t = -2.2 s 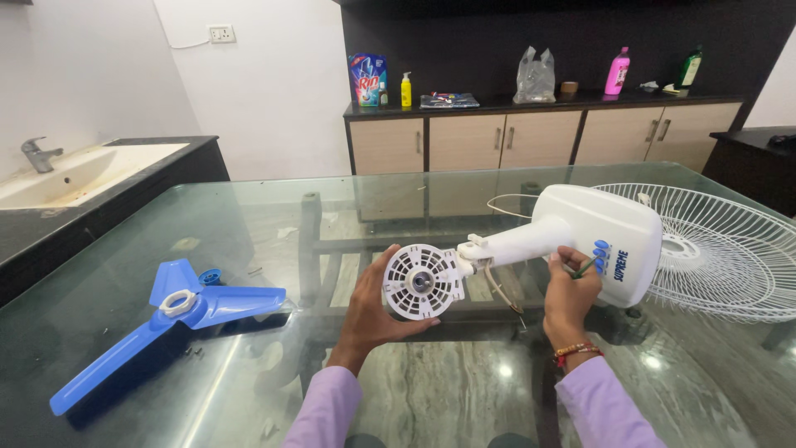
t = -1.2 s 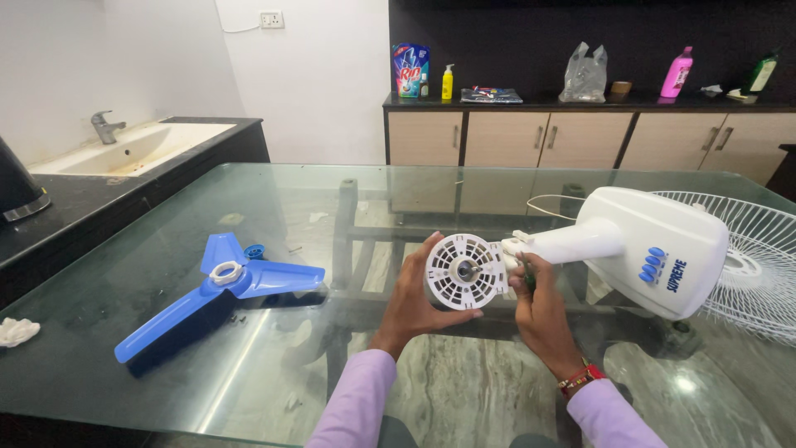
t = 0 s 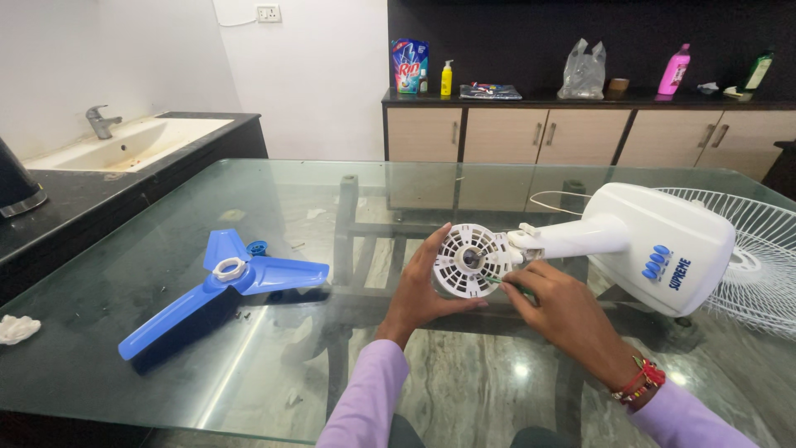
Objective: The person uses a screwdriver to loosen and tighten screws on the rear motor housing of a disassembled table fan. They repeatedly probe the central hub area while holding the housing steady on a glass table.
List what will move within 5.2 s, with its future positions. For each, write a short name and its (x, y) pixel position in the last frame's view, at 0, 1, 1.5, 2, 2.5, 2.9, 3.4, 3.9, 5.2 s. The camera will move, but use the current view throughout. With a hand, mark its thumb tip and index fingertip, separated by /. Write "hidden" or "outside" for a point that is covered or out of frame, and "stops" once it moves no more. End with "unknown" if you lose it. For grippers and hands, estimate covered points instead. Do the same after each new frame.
green-handled screwdriver: (507, 285) (514, 296) (505, 293) (497, 296) (488, 286) (503, 293) (501, 303) (485, 288) (489, 280)
left hand: (484, 305)/(447, 223) (484, 308)/(450, 227) (483, 309)/(449, 227) (485, 307)/(450, 238) (483, 307)/(450, 240) (485, 309)/(448, 235) stops
right hand: (508, 293)/(510, 282) (508, 300)/(511, 292) (501, 300)/(507, 296) (491, 302)/(502, 304) (508, 309)/(507, 303) (501, 302)/(502, 294) (494, 306)/(498, 300) (486, 306)/(497, 307) (505, 304)/(499, 293)

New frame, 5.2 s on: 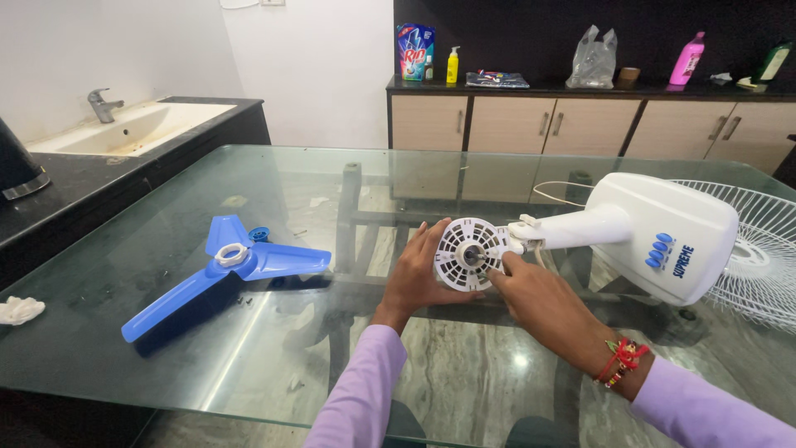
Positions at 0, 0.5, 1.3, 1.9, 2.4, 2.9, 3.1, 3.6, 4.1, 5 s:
green-handled screwdriver: (490, 269) (483, 257) (495, 281) (483, 261) (492, 272) (494, 275) (495, 277) (492, 276) (482, 265) (509, 286)
right hand: (506, 292)/(500, 281) (520, 284)/(521, 277) (494, 290)/(498, 286) (503, 295)/(505, 286) (500, 287)/(500, 272) (501, 283)/(500, 276) (501, 284)/(502, 280) (493, 282)/(503, 288) (512, 299)/(519, 297) (508, 291)/(507, 278)

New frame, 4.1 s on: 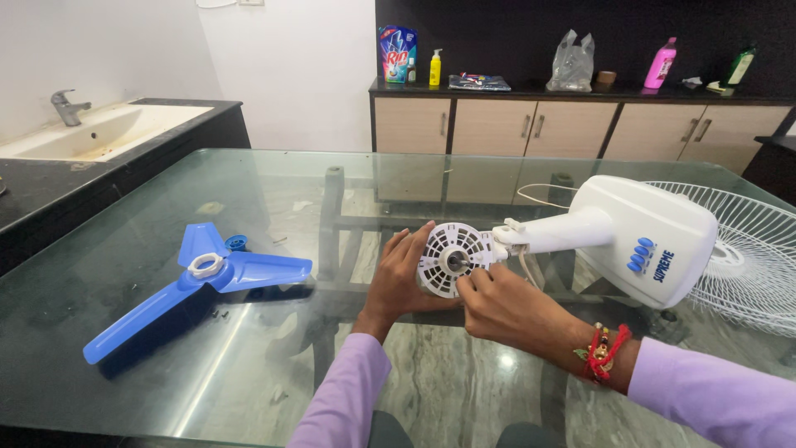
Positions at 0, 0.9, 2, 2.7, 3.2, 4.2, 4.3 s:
green-handled screwdriver: (465, 274) (493, 295) (510, 298) (505, 304) (490, 297) stops
right hand: (496, 308)/(504, 306) (493, 301)/(490, 287) (499, 298)/(500, 287) (500, 308)/(501, 299) (490, 304)/(489, 297) stops

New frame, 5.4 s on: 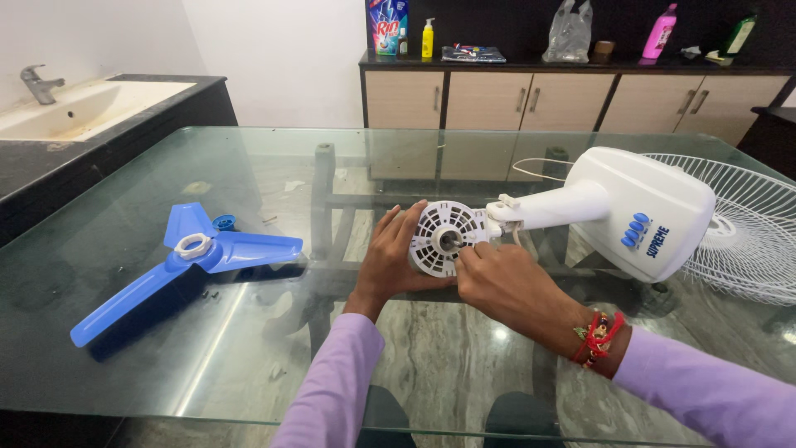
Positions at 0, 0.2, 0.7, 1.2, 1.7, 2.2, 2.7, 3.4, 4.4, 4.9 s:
green-handled screwdriver: (458, 254) (462, 248) (485, 272) (479, 274) (477, 271) (453, 244) (480, 271) (462, 266) (475, 274) (482, 278)

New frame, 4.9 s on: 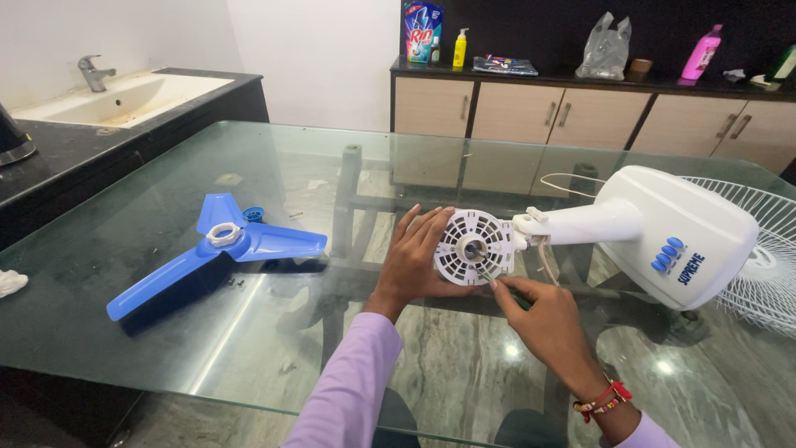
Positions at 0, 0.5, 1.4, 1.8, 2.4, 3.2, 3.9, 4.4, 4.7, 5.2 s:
white table fan body: (585, 225) (581, 226) (581, 224) (581, 224) (584, 223) (564, 218) stops
green-handled screwdriver: (506, 289) (488, 264) (510, 284) (505, 283) (484, 254) (518, 267) (488, 282) (467, 264) (469, 265) (493, 280)
left hand: (478, 287)/(450, 212) (477, 288)/(449, 211) (476, 287)/(448, 208) (477, 284)/(449, 208) (479, 286)/(450, 208) (462, 284)/(429, 208) stops
right hand: (496, 287)/(499, 281) (490, 284)/(499, 280) (500, 285)/(503, 276) (493, 283)/(497, 281) (514, 279)/(497, 258) (515, 275)/(513, 260) (480, 284)/(483, 279) (477, 288)/(484, 283) (488, 288)/(486, 283) (490, 283)/(496, 277)

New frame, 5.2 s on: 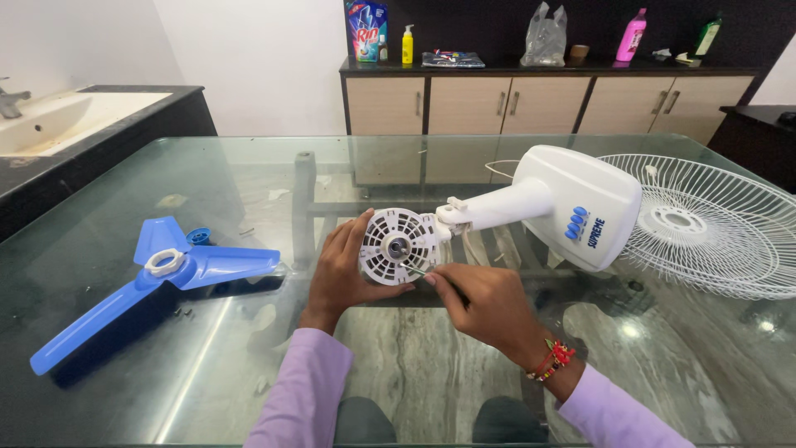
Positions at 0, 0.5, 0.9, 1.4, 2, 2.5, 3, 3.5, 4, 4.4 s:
green-handled screwdriver: (434, 279) (444, 274) (454, 278) (463, 275) (428, 283) (422, 283) (398, 262) (418, 276) (430, 287) (426, 288)
right hand: (431, 281)/(437, 275) (432, 276)/(440, 274) (442, 277)/(454, 279) (452, 278)/(462, 276) (421, 286)/(425, 283) (416, 288)/(420, 284) (428, 289)/(434, 286) (418, 289)/(418, 275) (420, 288)/(422, 282) (417, 288)/(419, 284)

